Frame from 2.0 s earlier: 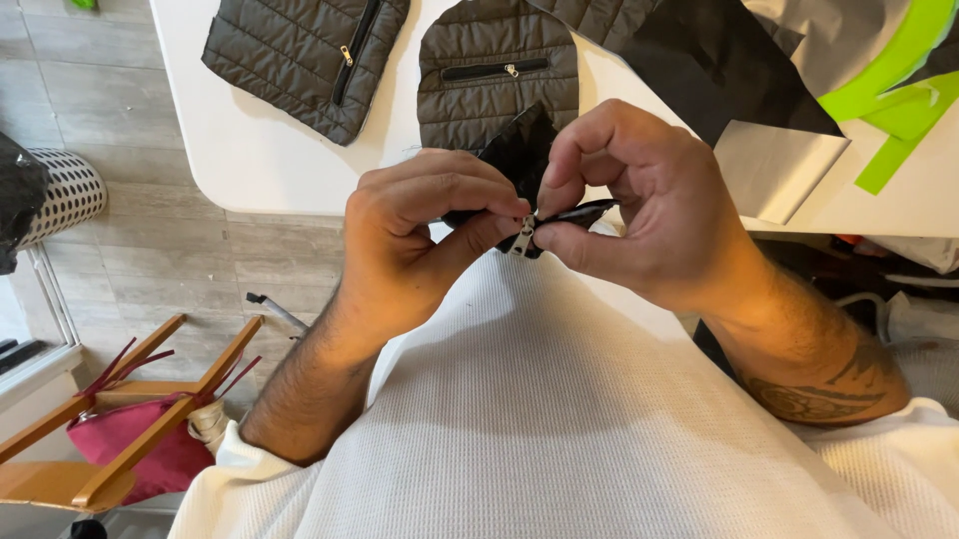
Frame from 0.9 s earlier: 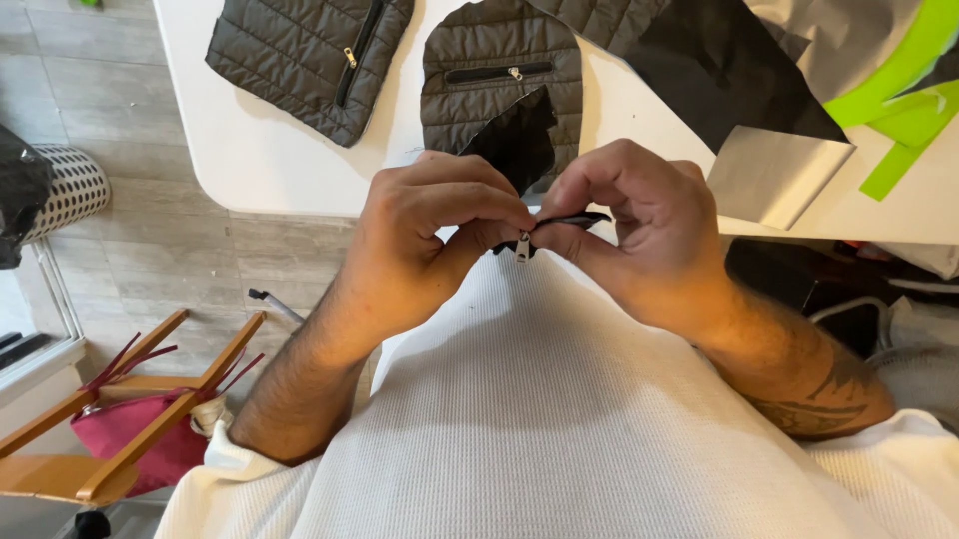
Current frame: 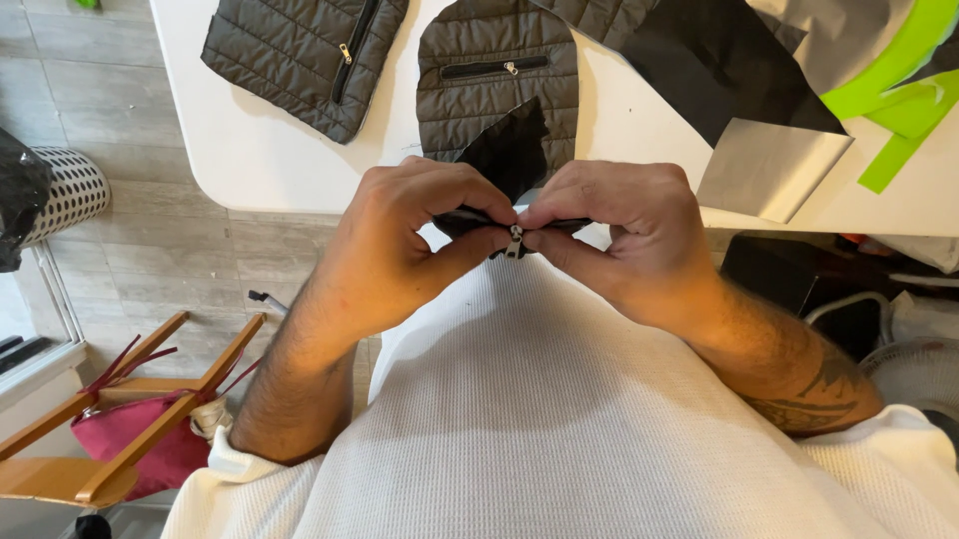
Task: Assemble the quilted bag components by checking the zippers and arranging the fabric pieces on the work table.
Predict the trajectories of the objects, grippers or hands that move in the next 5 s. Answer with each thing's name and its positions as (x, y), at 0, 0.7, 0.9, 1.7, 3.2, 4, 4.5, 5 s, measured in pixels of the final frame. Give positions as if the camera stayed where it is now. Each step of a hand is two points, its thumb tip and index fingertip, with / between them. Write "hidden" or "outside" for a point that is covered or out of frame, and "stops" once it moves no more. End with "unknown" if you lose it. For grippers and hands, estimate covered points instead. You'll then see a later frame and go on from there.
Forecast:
quilted strip with a long zipper: (506, 177) (514, 167) (516, 167) (514, 171) (520, 168) (504, 169) (514, 195) (525, 183)
left hand: (512, 229)/(513, 228) (512, 199)/(516, 204) (512, 196)/(520, 207) (516, 211)/(527, 225) (500, 222)/(517, 184) (502, 241)/(512, 228) (491, 225)/(515, 145) (572, 261)/(553, 195)
right hand: (520, 230)/(518, 221) (529, 225)/(551, 195) (525, 233)/(556, 195) (516, 247)/(552, 203) (523, 227)/(538, 221) (520, 236)/(528, 248) (534, 241)/(526, 203) (559, 229)/(550, 216)

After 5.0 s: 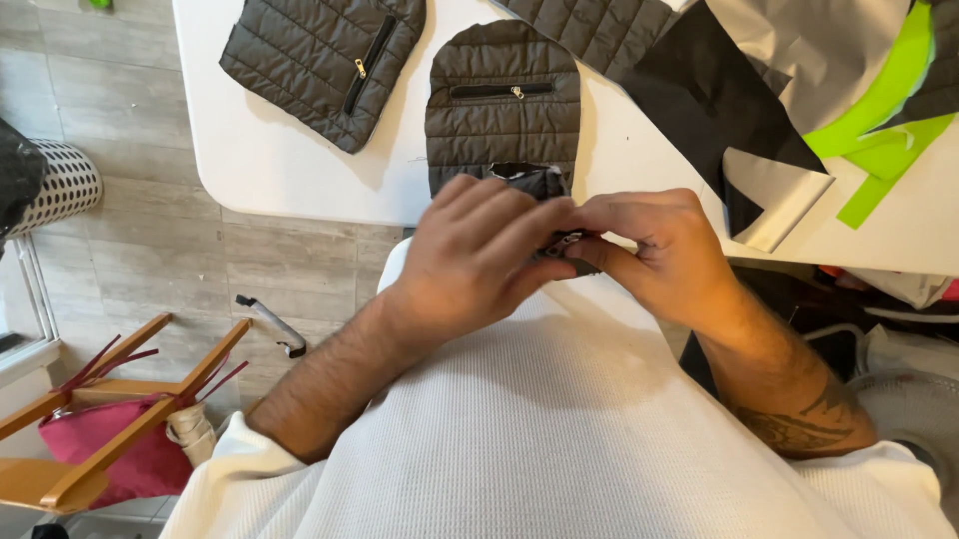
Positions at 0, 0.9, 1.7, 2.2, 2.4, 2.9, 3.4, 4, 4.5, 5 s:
quilted strip with a long zipper: (539, 195) (531, 202) (550, 208) (588, 180) (574, 215) (631, 176) (540, 134) (517, 136) (533, 137) (573, 134)
left hand: (582, 268)/(567, 207) (551, 222)/(552, 217) (508, 225)/(504, 217) (470, 184)/(467, 170) (499, 172)/(533, 108) (539, 214)/(541, 214) (545, 205)/(550, 160) (520, 215)/(512, 186) (540, 215)/(528, 196) (555, 219)/(559, 176)
right hand: (568, 240)/(559, 228) (560, 237)/(553, 227) (606, 205)/(618, 199) (706, 180)/(731, 154) (668, 220)/(680, 192) (802, 118)/(849, 83) (560, 200)/(572, 194) (530, 217)/(555, 211) (568, 189)/(579, 196) (631, 146)/(644, 153)

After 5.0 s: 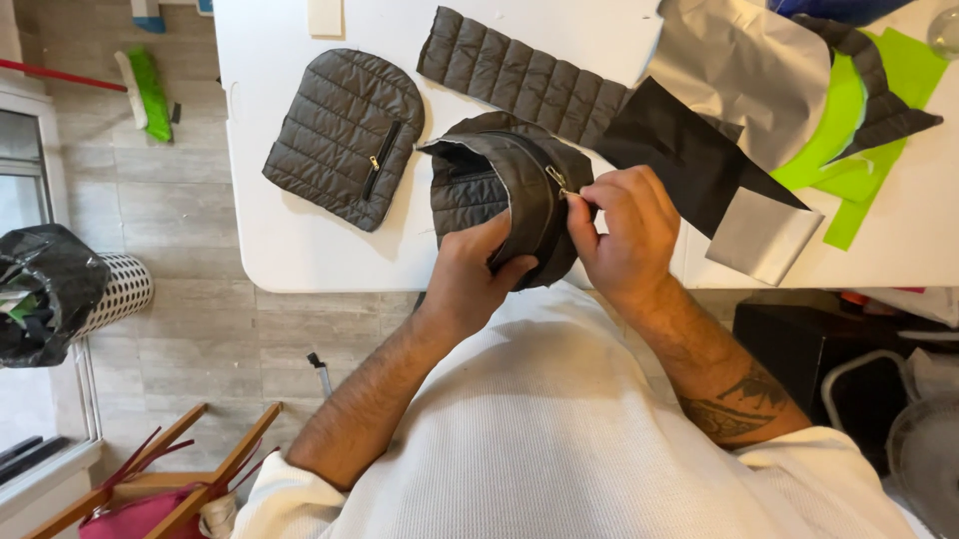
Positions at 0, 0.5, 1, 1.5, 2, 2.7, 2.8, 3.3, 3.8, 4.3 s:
quilted strip with a long zipper: (532, 187) (501, 168) (515, 156) (544, 169) (506, 165) (556, 162) (575, 175) (552, 203) (515, 182) (502, 185)
left hand: (532, 257)/(528, 221) (532, 234)/(506, 230) (534, 237)/(508, 251) (540, 251)/(517, 254) (517, 242)/(508, 246) (514, 265)/(516, 262) (501, 275)/(500, 266) (456, 264)/(448, 246) (461, 246)/(457, 202) (450, 271)/(438, 220)
right hand: (575, 189)/(587, 193) (542, 223)/(545, 222) (541, 217)/(544, 212) (567, 174)/(570, 177) (537, 227)/(550, 226) (624, 163)/(551, 188) (595, 182)/(556, 180) (602, 181)/(619, 173) (561, 225)/(589, 195) (529, 233)/(559, 189)

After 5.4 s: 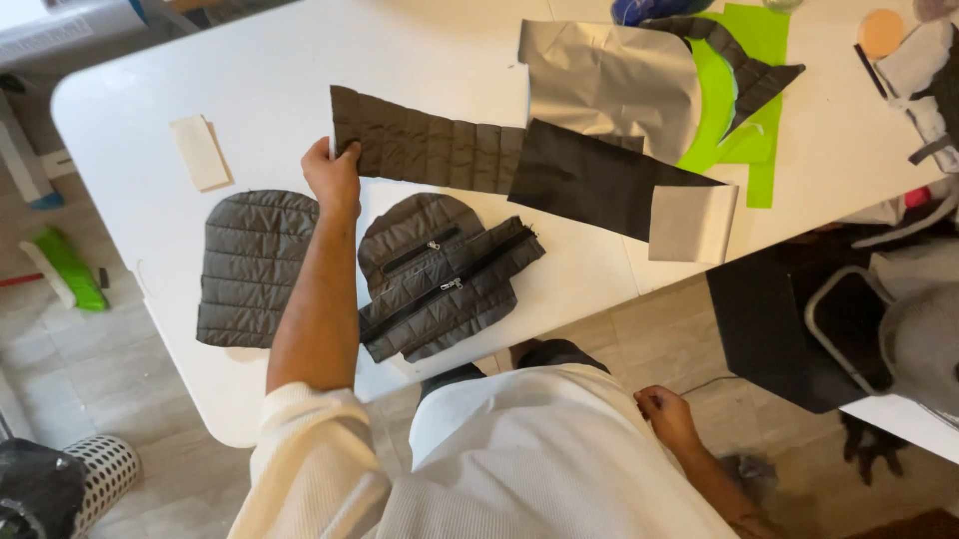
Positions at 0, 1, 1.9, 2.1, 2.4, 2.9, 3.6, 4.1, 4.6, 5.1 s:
long plain quilted strip: (450, 150) (418, 379) (385, 422) (345, 352) (403, 328) (394, 310) (409, 317) (415, 319) (414, 310) (366, 278)
left hand: (351, 148)/(339, 165) outside/(333, 521) outside (147, 503)/(127, 484) (264, 417)/(255, 416) (260, 408)/(250, 409) (283, 409)/(272, 411) (299, 413)/(287, 411) (274, 407)/(261, 407) (220, 382)/(207, 383)
right hand: (638, 395)/(636, 400) (468, 230)/(474, 241) (428, 240)/(425, 232) (507, 221)/(504, 214) (535, 230)/(538, 223) (525, 202)/(527, 194) (534, 214)/(536, 205) (538, 222)/(544, 213) (552, 223)/(559, 214) (513, 178)/(518, 170)

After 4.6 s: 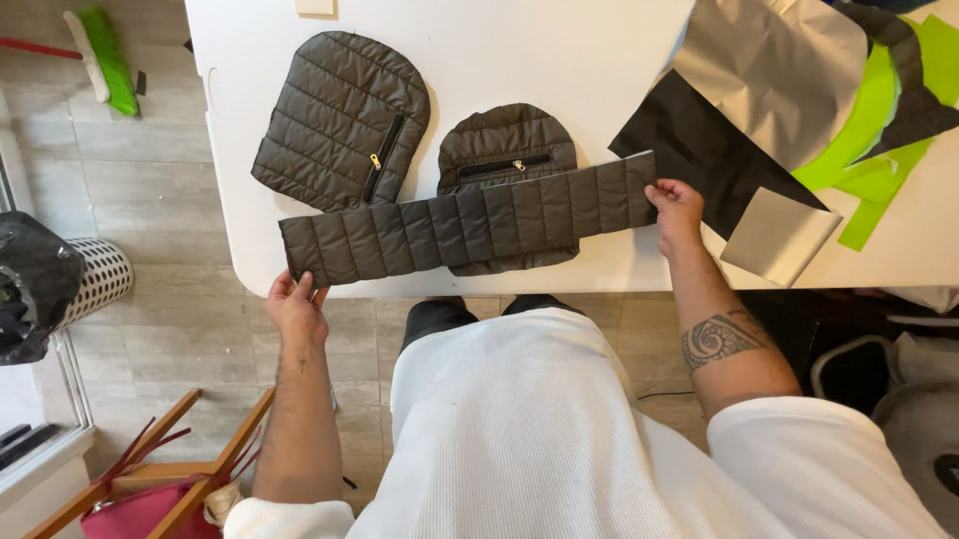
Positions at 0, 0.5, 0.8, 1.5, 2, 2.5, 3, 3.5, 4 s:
quilted strip with a long zipper: (594, 247) (594, 247) (497, 218) (463, 140) (467, 139) (467, 147) (593, 235) (599, 235) (565, 219)
long plain quilted strip: (472, 225) (435, 174) (419, 146) (419, 146) (419, 146) (419, 146) (419, 146) (433, 152) (415, 141)
left hand: (309, 271)/(295, 266) (261, 227)/(247, 224) (376, 245)/(354, 242) (381, 198)/(349, 182) (381, 191)/(350, 174) (379, 201)/(349, 184) (416, 222)/(399, 222) (355, 194)/(355, 204) (336, 184)/(314, 203)
right hand: (645, 186)/(655, 179) (630, 123)/(638, 117) (596, 180)/(614, 174) (572, 112)/(579, 102) (581, 113)/(588, 105) (575, 119)/(583, 107) (687, 252)/(699, 249) (661, 255)/(679, 242) (573, 125)/(587, 118)

